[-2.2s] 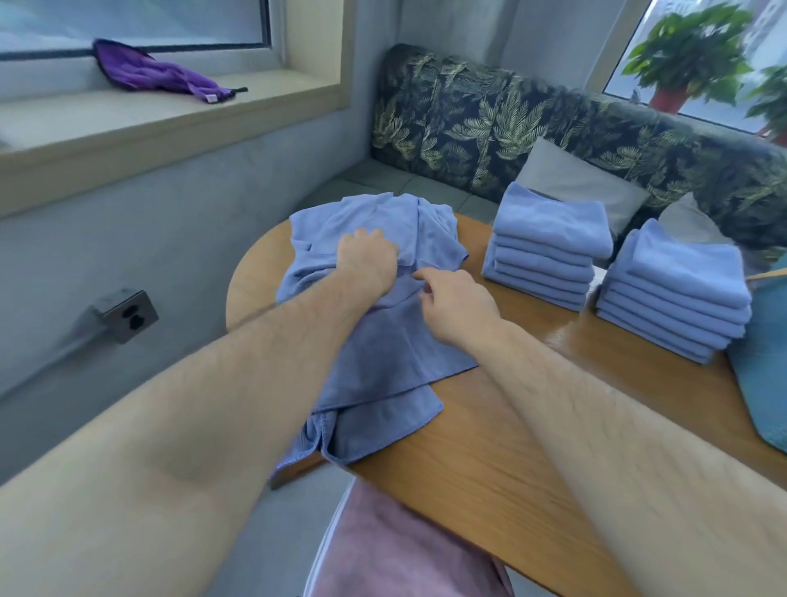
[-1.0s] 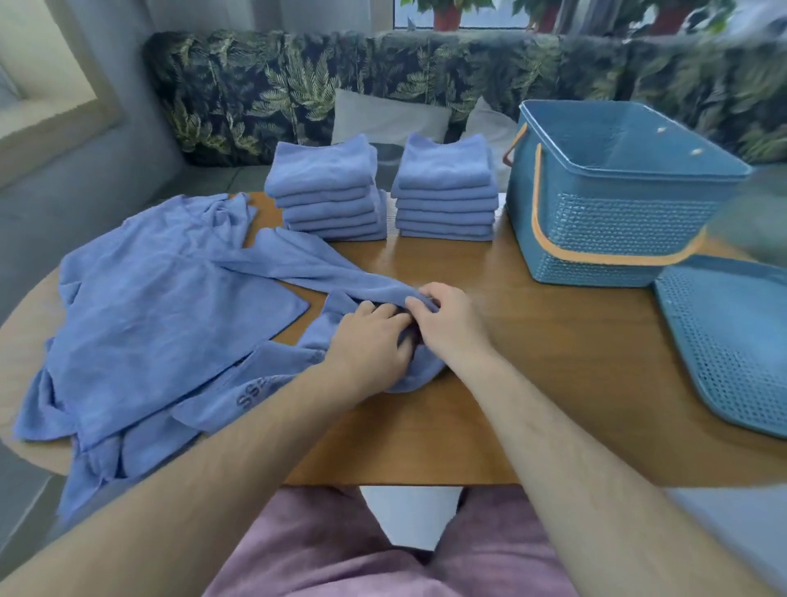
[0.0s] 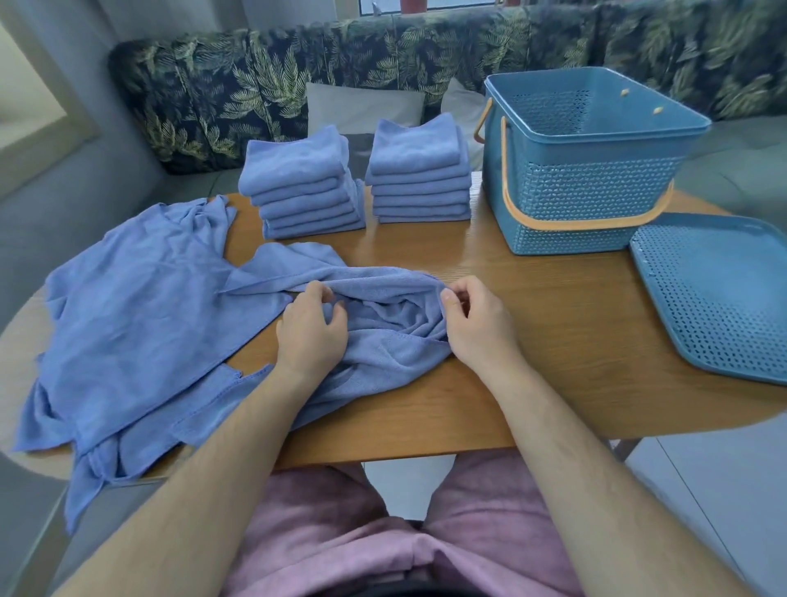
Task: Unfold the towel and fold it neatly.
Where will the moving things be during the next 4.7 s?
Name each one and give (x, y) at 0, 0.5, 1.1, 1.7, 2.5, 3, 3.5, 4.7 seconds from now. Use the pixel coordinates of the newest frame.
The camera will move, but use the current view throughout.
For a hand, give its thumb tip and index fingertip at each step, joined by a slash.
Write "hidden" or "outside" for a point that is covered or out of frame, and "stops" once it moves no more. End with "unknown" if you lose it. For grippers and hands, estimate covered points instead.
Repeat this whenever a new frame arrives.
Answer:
blue towel: (366, 322) (360, 325) (353, 336) (351, 251) (364, 208) (361, 341) (354, 230) (372, 193)
left hand: (339, 302)/(332, 305) (317, 315)/(322, 293) (316, 314)/(323, 283) (245, 174)/(247, 147) (156, 21)/(164, 6) (267, 348)/(285, 315) (146, 115)/(150, 79) outside
right hand: (447, 292)/(446, 300) (456, 283)/(454, 278) (448, 312)/(432, 303) (491, 163)/(471, 137) (499, 79)/(467, 62) (434, 330)/(424, 331) (501, 119)/(455, 64) outside

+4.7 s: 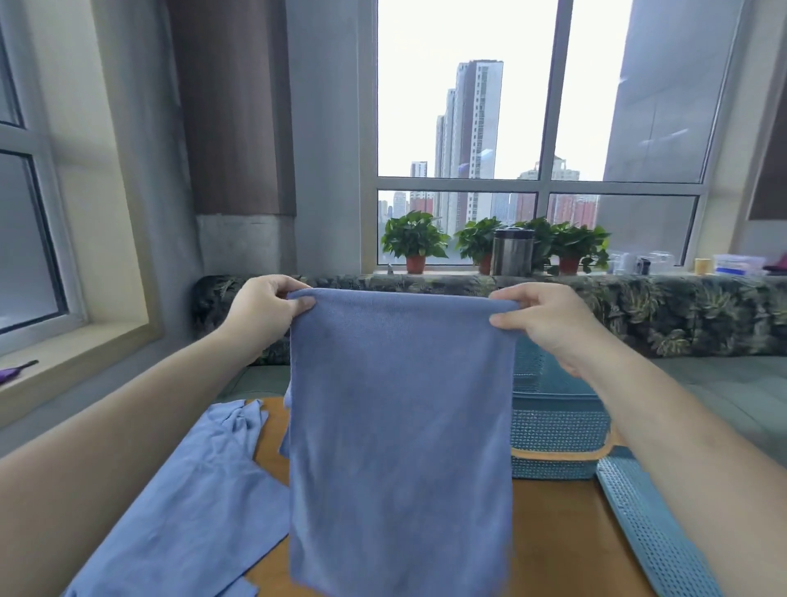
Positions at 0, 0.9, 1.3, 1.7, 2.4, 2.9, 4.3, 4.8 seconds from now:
blue towel: (401, 437) (396, 488) (395, 509) (394, 511) (395, 550) (398, 577) outside outside
left hand: (310, 300)/(313, 297) (311, 452)/(310, 462) (315, 502)/(317, 512) (311, 496)/(315, 522) outside/(382, 554) outside/(398, 581) (360, 557)/(354, 555) (341, 563)/(339, 554)
right hand: (492, 322)/(488, 302) (489, 461)/(487, 472) (484, 512)/(479, 519) (489, 507)/(485, 527) outside/(422, 550) outside/(424, 578) (447, 561)/(458, 555) (474, 553)/(479, 552)

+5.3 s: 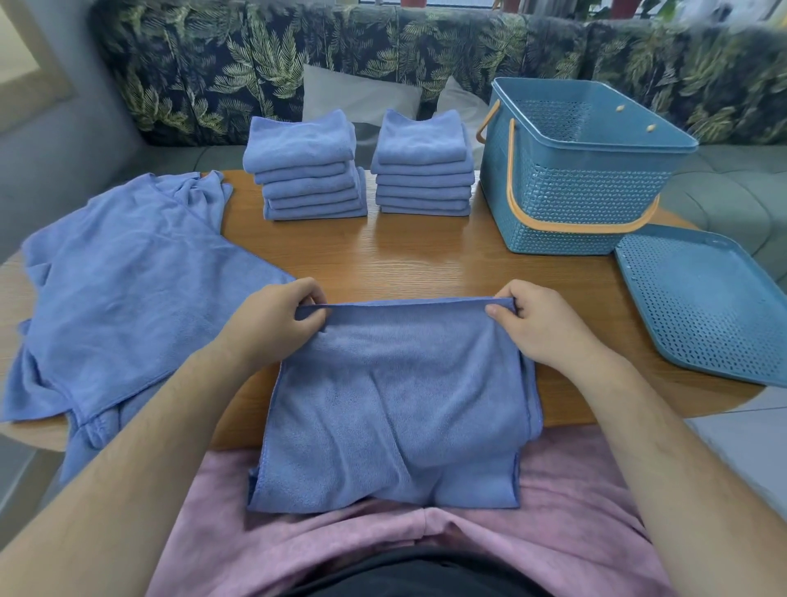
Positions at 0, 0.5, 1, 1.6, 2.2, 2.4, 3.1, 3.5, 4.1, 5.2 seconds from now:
blue towel: (398, 401) (399, 402) (403, 391) (401, 387) (409, 348) (415, 274) (406, 230) (406, 289) (410, 308) (404, 293)
left hand: (324, 310)/(319, 314) (316, 308)/(320, 304) (314, 284)/(312, 286) (316, 273)/(303, 279) (290, 211)/(295, 217) (280, 110)/(276, 121) (281, 247)/(285, 248) (312, 303)/(306, 309) (312, 250)/(313, 255) (421, 295)/(413, 263)
right hand: (490, 306)/(497, 314) (496, 304)/(499, 309) (506, 282)/(507, 287) (507, 285)/(508, 284) (531, 211)/(528, 214) (544, 109)/(547, 114) (530, 242)/(529, 243) (517, 322)/(515, 324) (507, 268)/(506, 270) (415, 261)/(409, 248)

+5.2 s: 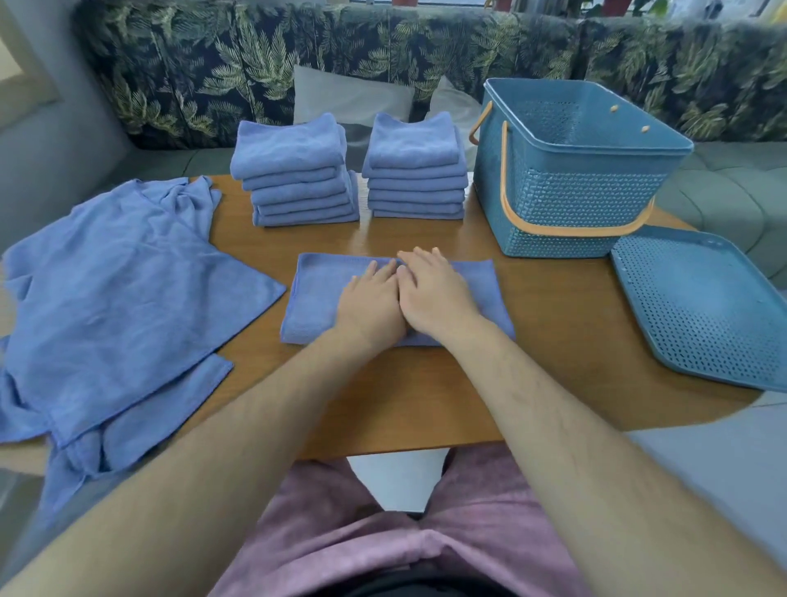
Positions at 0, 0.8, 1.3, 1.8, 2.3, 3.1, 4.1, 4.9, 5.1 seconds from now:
blue towel: (397, 300) (393, 300) (388, 300) (391, 324) (384, 326) (385, 317) (379, 338) (400, 344) (401, 346)
left hand: (414, 302)/(406, 269) (356, 288)/(348, 259) (359, 302)/(347, 275) (372, 358)/(356, 340) (340, 389)/(357, 356) (358, 401)/(381, 354) (341, 361)/(348, 308) (357, 347)/(349, 312) (371, 343)/(372, 317)
right hand: (407, 268)/(402, 254) (441, 288)/(453, 260) (409, 308)/(395, 285) (396, 351)/(393, 317) (456, 372)/(430, 357) (444, 355)/(437, 358) (449, 358)/(439, 335) (446, 350)/(453, 314) (436, 346)/(437, 310)

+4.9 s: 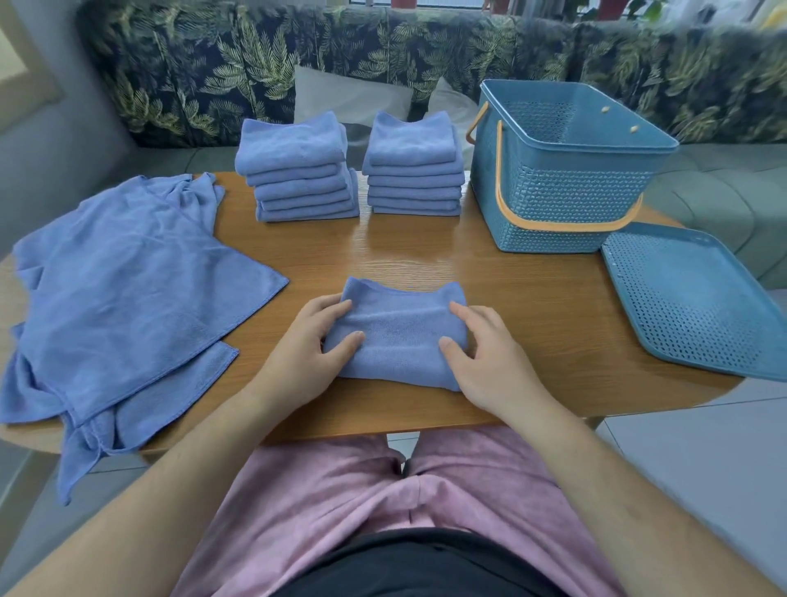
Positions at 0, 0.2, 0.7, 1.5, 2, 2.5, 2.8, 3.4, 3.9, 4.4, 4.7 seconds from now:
blue towel: (398, 332) (400, 333) (398, 333) (393, 319) (307, 146) (297, 137) (289, 134) stops
blue towel: (138, 293) (138, 293) (138, 293) (138, 293) (138, 293) (138, 293) (138, 293) (131, 287) (115, 298) (131, 278) (177, 247)
left hand: (358, 335)/(349, 302) (372, 330)/(372, 306) (384, 349)/(384, 311) (362, 331)/(354, 289) (272, 152)/(261, 119) (260, 141)/(263, 158) (243, 137)/(250, 157) (140, 249)/(146, 257) (120, 251)/(121, 253) (174, 254)/(175, 264) (275, 260)/(261, 276)
right hand: (443, 338)/(449, 305) (433, 333)/(434, 300) (412, 349)/(414, 314) (427, 341)/(431, 296) (343, 147)/(346, 109) (325, 141)/(333, 142) (314, 132)/(323, 126) (161, 244)/(166, 246) (147, 253)/(151, 261) (192, 247)/(206, 243) (292, 227)/(302, 244)

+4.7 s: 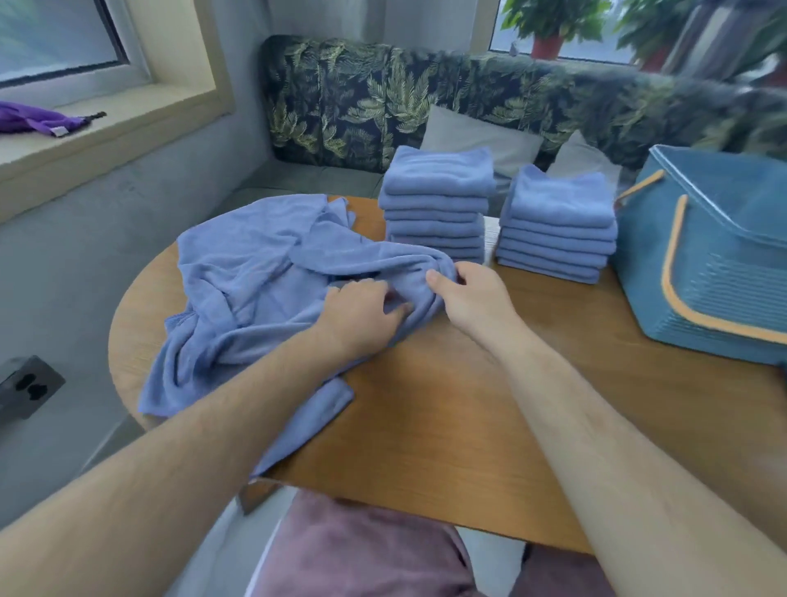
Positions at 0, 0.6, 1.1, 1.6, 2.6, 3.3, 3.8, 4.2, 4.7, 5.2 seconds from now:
blue towel: (338, 283) (525, 387) (524, 396) (511, 426) (509, 425) (517, 431) (652, 369) (783, 220) outside (676, 246)
left hand: (404, 302)/(385, 314) (522, 365)/(524, 334) (506, 361)/(494, 371) (499, 392)/(482, 377) (476, 388)/(490, 370) (477, 369)/(496, 355) (455, 146)/(458, 139) (489, 45)/(501, 9) outside (505, 83)/(521, 21)
right hand: (432, 274)/(441, 294) (586, 398)/(577, 398) (565, 395)/(581, 403) (565, 402)/(575, 419) (576, 389)/(589, 402) (617, 371)/(615, 381) outside outside outside outside

